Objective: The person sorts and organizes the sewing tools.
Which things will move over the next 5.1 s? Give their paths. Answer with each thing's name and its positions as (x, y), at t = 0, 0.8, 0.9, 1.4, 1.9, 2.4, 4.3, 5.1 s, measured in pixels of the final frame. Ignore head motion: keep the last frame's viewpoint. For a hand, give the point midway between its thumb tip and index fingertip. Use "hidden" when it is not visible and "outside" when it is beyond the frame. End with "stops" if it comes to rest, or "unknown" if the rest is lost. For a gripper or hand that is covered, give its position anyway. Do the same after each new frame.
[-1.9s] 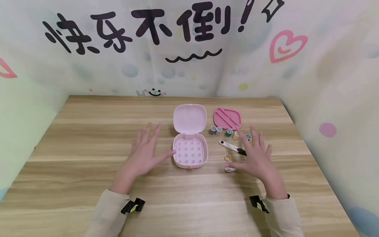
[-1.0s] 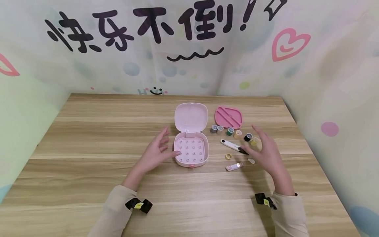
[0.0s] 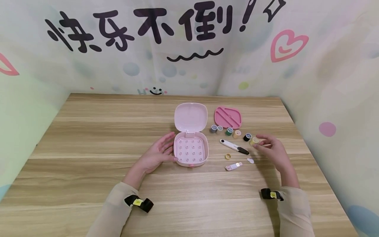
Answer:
yellow thread spool: (254, 142) (254, 142) (254, 142) (255, 139) (254, 133) (245, 131) (205, 136) (200, 140)
right hand: (253, 140) (252, 141) (252, 141) (252, 138) (252, 132) (243, 131) (205, 137) (198, 139)

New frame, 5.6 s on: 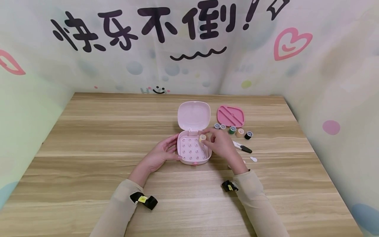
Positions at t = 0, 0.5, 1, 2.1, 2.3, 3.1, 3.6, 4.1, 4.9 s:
right hand: (200, 137) (206, 135) (225, 130) (247, 131) (248, 132) (248, 134) (249, 135) (249, 132) (247, 128)

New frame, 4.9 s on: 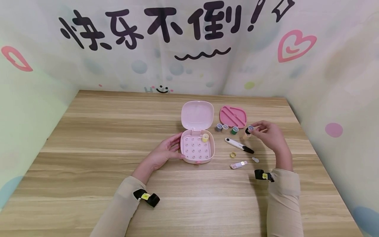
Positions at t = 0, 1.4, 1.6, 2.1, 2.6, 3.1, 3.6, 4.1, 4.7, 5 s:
black thread spool: (249, 130) (219, 129) (215, 130) (206, 133) (202, 134) (199, 134) (199, 136) stops
right hand: (250, 129) (220, 129) (216, 130) (207, 132) (203, 133) (200, 133) (200, 135) (200, 137) (206, 132) (215, 132)

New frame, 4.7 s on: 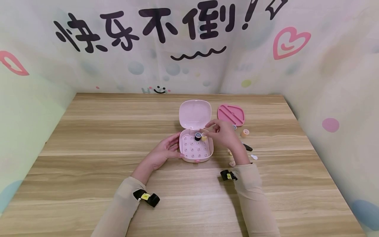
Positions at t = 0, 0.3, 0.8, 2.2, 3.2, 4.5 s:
peach thread spool: (245, 133) (245, 133) (245, 133) (245, 133) (244, 133) (228, 126)
right hand: (204, 131) (212, 131) (223, 129) (244, 129) (244, 132) (229, 126)

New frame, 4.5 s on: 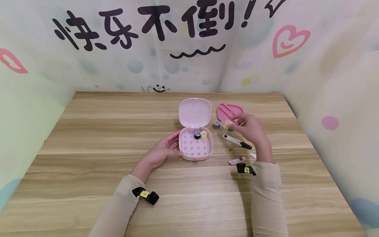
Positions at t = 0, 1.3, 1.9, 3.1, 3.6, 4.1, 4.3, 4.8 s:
peach thread spool: (227, 124) (205, 127) (195, 131) (192, 134) stops
right hand: (228, 124) (206, 127) (195, 131) (191, 134) (191, 134) (198, 131) (200, 131) (206, 131)

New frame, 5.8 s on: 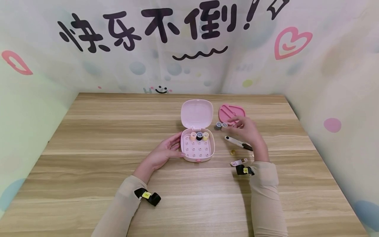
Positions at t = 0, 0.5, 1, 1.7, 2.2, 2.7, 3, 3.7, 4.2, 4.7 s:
green thread spool: (234, 128) (234, 128) (234, 128) (234, 128) (233, 126) (229, 124) (223, 124) (209, 127) (201, 131) (194, 133)
right hand: (227, 126) (231, 126) (234, 128) (234, 129) (234, 126) (230, 124) (223, 124) (210, 127) (202, 130) (194, 133)

